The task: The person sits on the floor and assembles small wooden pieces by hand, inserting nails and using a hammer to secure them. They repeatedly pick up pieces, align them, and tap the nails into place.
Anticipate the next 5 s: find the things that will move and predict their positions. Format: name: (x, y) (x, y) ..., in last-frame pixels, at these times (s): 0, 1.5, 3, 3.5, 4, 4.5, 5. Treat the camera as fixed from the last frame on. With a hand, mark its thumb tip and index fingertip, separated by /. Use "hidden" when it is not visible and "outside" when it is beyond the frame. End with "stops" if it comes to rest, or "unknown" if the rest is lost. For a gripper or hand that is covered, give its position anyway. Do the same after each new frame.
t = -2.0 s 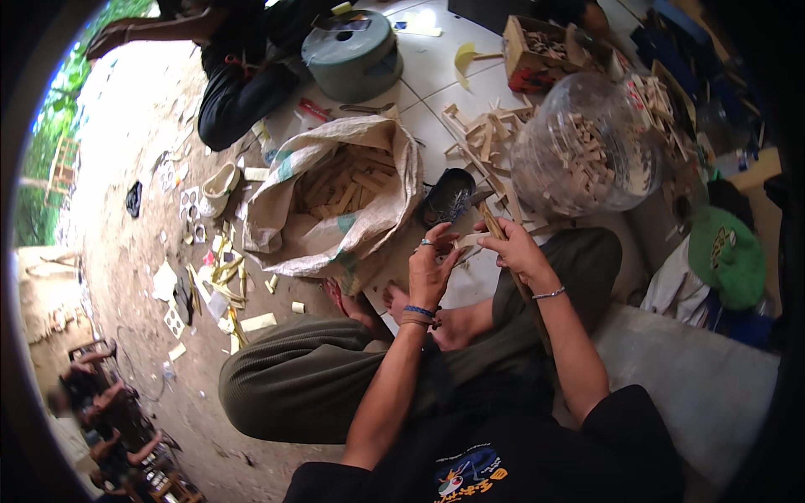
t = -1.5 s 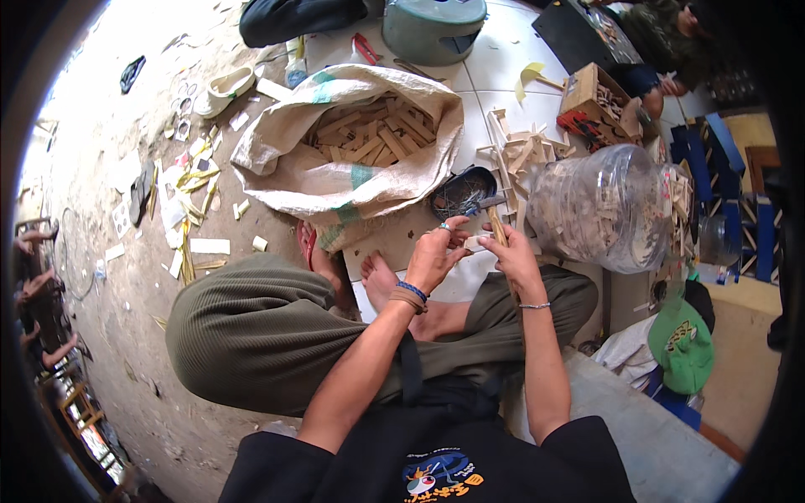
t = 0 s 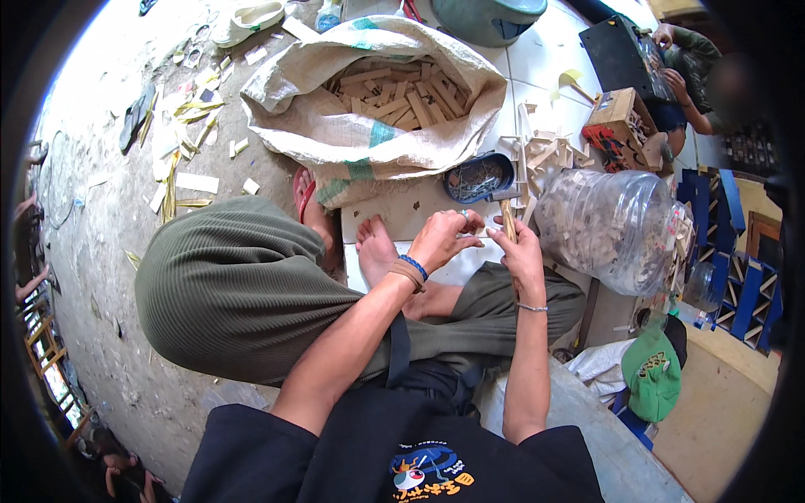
wooden-handled hammer: (509, 226) (488, 183) (540, 251) (520, 247) (519, 258) (494, 236) (492, 234)
right hand: (490, 229)/(494, 222) (483, 194)/(484, 174) (520, 238)/(521, 231) (500, 241)/(498, 235) (505, 249)/(505, 250) (483, 229)/(488, 229) (481, 225)/(487, 227)

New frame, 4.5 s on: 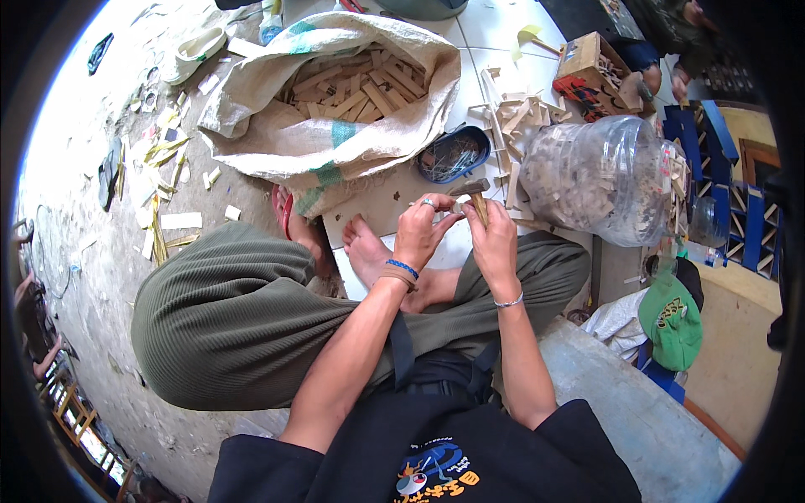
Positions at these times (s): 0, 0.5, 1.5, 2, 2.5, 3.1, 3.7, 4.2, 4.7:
wooden-handled hammer: (482, 211) (479, 210) (481, 210) (480, 212) (478, 210) (468, 207) (504, 188) (478, 191) (476, 192)
right hand: (468, 206)/(474, 205) (465, 203)/(473, 203) (466, 202)/(475, 201) (468, 207)/(476, 202) (467, 206)/(477, 202) (463, 209)/(470, 200) (486, 185)/(493, 184) (460, 193)/(467, 193) (459, 193)/(469, 195)

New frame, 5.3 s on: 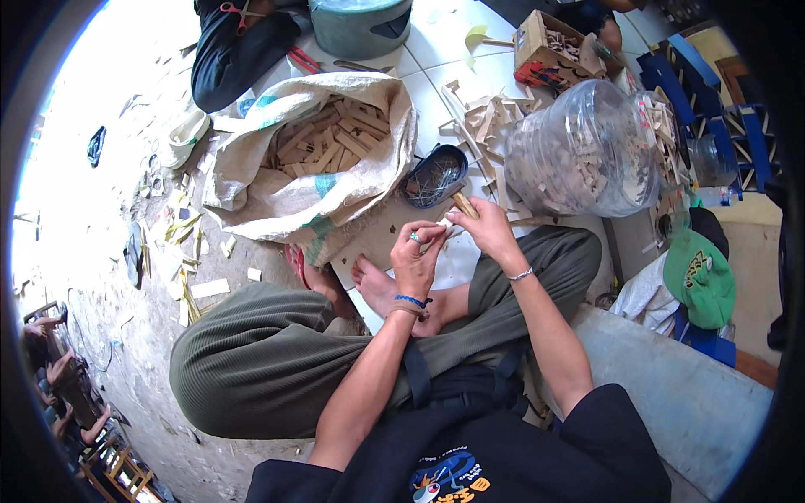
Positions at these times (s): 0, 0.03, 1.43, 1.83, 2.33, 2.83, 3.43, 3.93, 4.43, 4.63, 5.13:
wooden-handled hammer: (467, 207) (466, 206) (462, 207) (461, 207) (460, 206) (462, 209) (531, 232) (508, 260) (489, 256) (480, 257) (481, 252)
right hand: (449, 214)/(462, 215) (449, 213)/(462, 215) (446, 213)/(461, 217) (445, 213)/(459, 216) (443, 212)/(458, 215) (445, 212)/(460, 215) (528, 196)/(535, 176) (494, 291)/(513, 270) (499, 296)/(503, 260) (492, 295)/(495, 260) (492, 290)/(494, 255)

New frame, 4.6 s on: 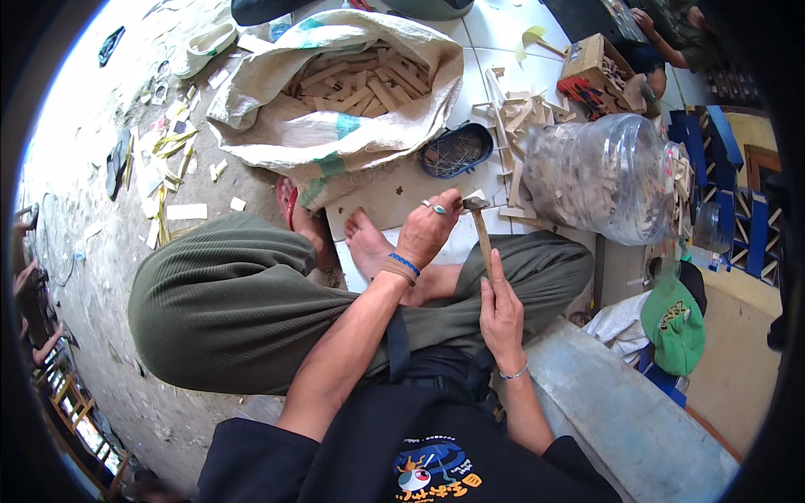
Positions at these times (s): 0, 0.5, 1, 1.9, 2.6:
wooden-handled hammer: (484, 241) (487, 237) (490, 239) (502, 231) (497, 193)
right hand: (486, 283)/(499, 248) (487, 277)/(501, 244) (489, 277)/(502, 245) (495, 260)/(512, 231) (476, 194)/(478, 199)

